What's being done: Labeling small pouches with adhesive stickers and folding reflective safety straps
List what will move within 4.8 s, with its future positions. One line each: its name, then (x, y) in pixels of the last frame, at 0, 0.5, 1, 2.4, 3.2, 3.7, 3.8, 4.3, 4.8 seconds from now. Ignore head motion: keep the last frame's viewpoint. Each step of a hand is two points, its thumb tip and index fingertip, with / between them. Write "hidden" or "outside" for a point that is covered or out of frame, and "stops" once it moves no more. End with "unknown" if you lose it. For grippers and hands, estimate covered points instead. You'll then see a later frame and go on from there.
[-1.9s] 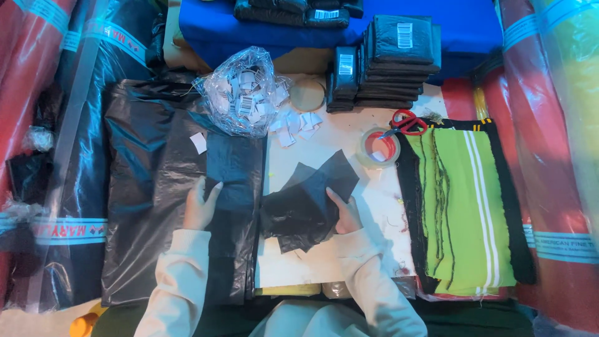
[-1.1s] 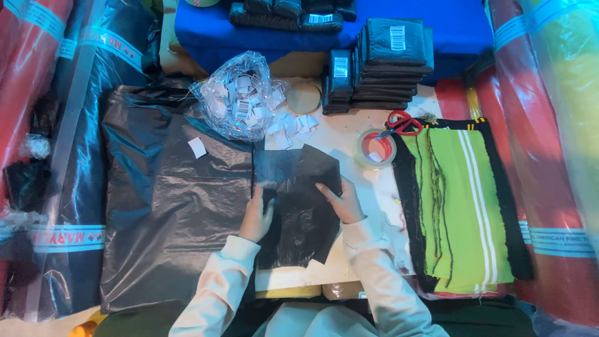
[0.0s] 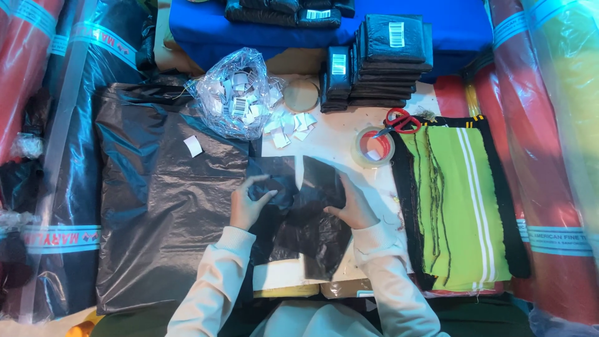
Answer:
smooth black plastic sheet: (320, 215) (322, 215) (314, 216) (315, 218) (336, 212) (334, 201) (322, 201) (328, 205) (332, 207)
wrinkled black plastic sheet: hidden hidden hidden (204, 172) (199, 192) (206, 185) (204, 188) (199, 192) (199, 192)
left hand: (274, 192)/(268, 175) (269, 190)/(264, 169) (300, 205)/(270, 170) (180, 187)/(173, 180) (287, 202)/(284, 179) (216, 186)/(199, 161) (227, 184)/(208, 170) (291, 217)/(292, 188) (290, 218)/(290, 190)
right hand: (324, 206)/(339, 163) (344, 187)/(340, 186) (327, 178)/(339, 182) (325, 220)/(323, 201) (359, 213)/(351, 211) (339, 210)/(331, 204) (321, 212)/(313, 201) (317, 234)/(316, 193) (325, 240)/(326, 198)

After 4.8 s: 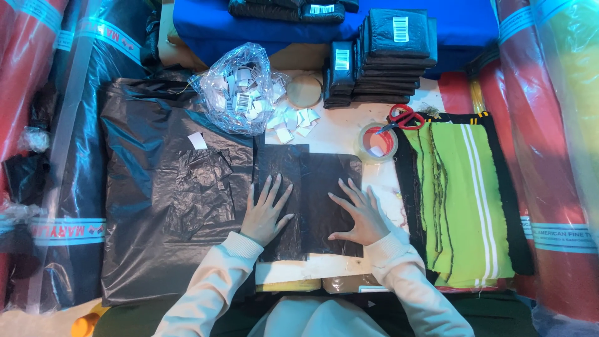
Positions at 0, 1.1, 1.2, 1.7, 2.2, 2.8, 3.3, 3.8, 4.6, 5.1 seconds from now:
smooth black plastic sheet: (334, 204) (335, 206) (335, 206) (335, 201) (353, 189) (356, 188) (337, 202) (340, 207) stops
long black plastic sheet: (283, 202) (283, 202) (283, 202) (283, 202) (283, 202) (283, 202) (283, 202) (290, 194) (256, 203) (238, 180)
wrinkled black plastic sheet: (201, 187) (210, 185) (223, 184) (215, 176) (280, 210) (303, 235) (289, 213) (297, 216) (297, 216) (291, 212)
small crumpled black plastic scrap: hidden hidden hidden (251, 194) (180, 180) stops
left hand: (292, 214)/(292, 186) (229, 195)/(193, 175) (237, 194)/(223, 172) (197, 194)/(185, 192) (272, 202)/(276, 184) (318, 245)/(322, 224) (272, 188)/(268, 171) (279, 194)/(283, 182) (256, 194)/(248, 187) (285, 224)/(281, 192)
right hand: (327, 237)/(328, 195) (326, 234)/(330, 197) (326, 233)/(330, 198) (332, 218)/(332, 200) (357, 205)/(354, 196) (353, 197)/(345, 190) (346, 211)/(337, 207) (341, 224)/(342, 205) stops

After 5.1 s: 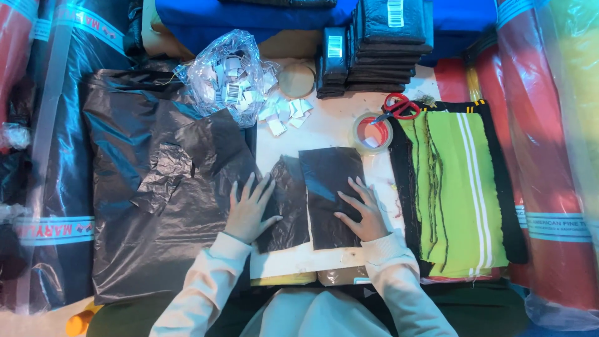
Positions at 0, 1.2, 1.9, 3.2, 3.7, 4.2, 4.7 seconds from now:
lime green strap with white stripes: (468, 189) (468, 189) (468, 189) (468, 189) (468, 180) (473, 168) (363, 243)
left hand: (279, 217)/(274, 184) (273, 171)/(272, 167) (306, 213)/(304, 182) (308, 208)/(305, 182) (302, 205)/(302, 179) (330, 219)/(334, 195) (337, 216)/(366, 222)
right hand: (335, 212)/(337, 194) (304, 217)/(302, 195) (314, 206)/(317, 194) (384, 190)/(391, 181) (466, 169)/(468, 173) (486, 181)/(488, 190) (367, 293)/(371, 277)

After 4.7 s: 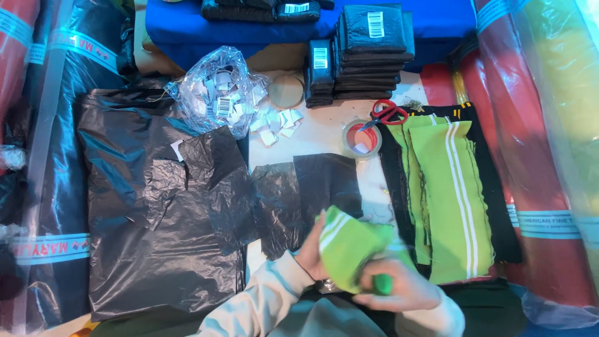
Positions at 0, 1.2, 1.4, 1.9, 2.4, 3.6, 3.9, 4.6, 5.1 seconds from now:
lime green strap with white stripes: (354, 245) (312, 217) (316, 209) (316, 205) (317, 209) (301, 202) (325, 204) (344, 206) (344, 205)
left hand: (330, 220)/(359, 225) (267, 197)/(260, 182) (264, 195)/(247, 181) (300, 217)/(293, 215) (302, 208)/(295, 204) (237, 199)/(224, 185) (301, 209)/(293, 197) (334, 223)/(338, 201) (352, 221)/(355, 197)
right hand: (360, 296)/(364, 280) (349, 204)/(355, 206) (354, 202)/(362, 203) (353, 205)/(360, 195) (366, 202)/(366, 199) (359, 202)/(365, 195) (330, 208)/(321, 204) (379, 204)/(385, 192) (370, 210)/(383, 207)

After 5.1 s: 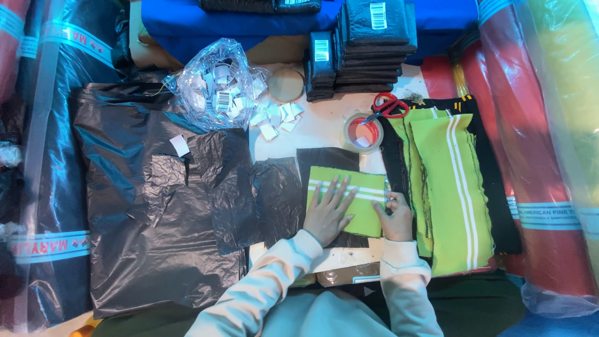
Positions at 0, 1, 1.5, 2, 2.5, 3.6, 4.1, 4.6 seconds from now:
lime green strap with white stripes: (346, 200) (330, 198) (334, 197) (332, 195) (330, 203) (352, 196) (346, 205) (326, 209)
left hand: (354, 216)/(357, 192) (323, 201)/(311, 189) (320, 201)/(323, 189) (308, 197)/(318, 198) (317, 202)/(309, 187) (301, 206)/(302, 186) (306, 203)/(302, 183) (307, 202)/(303, 194)
right hand: (371, 205)/(384, 202) (339, 197)/(347, 184) (338, 201)/(345, 191) (332, 199)/(335, 184) (336, 196)/(333, 187) (361, 193)/(366, 181) (358, 197)/(357, 184) (335, 210)/(336, 193)

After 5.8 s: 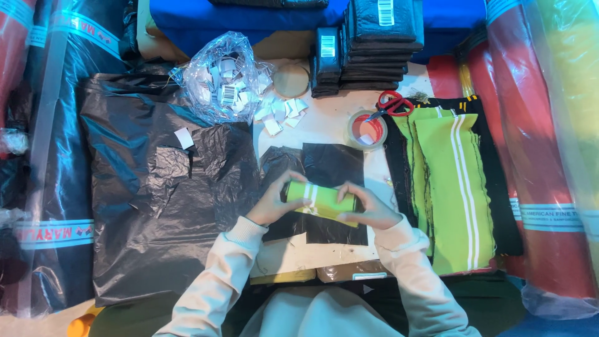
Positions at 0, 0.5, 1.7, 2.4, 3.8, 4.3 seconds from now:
lime green strap with white stripes: (321, 201) (320, 204) (319, 186) (320, 188) (342, 197) (330, 194)
left hand: (308, 199)/(302, 180) (304, 206)/(292, 180) (305, 227)/(303, 220) (306, 199)/(305, 192) (276, 159)/(275, 157) (280, 196)/(276, 188)
right hand: (341, 219)/(338, 202) (333, 200)/(337, 186) (330, 157)/(328, 152) (324, 209)/(325, 196) (409, 222)/(405, 219) (398, 189)/(386, 183)

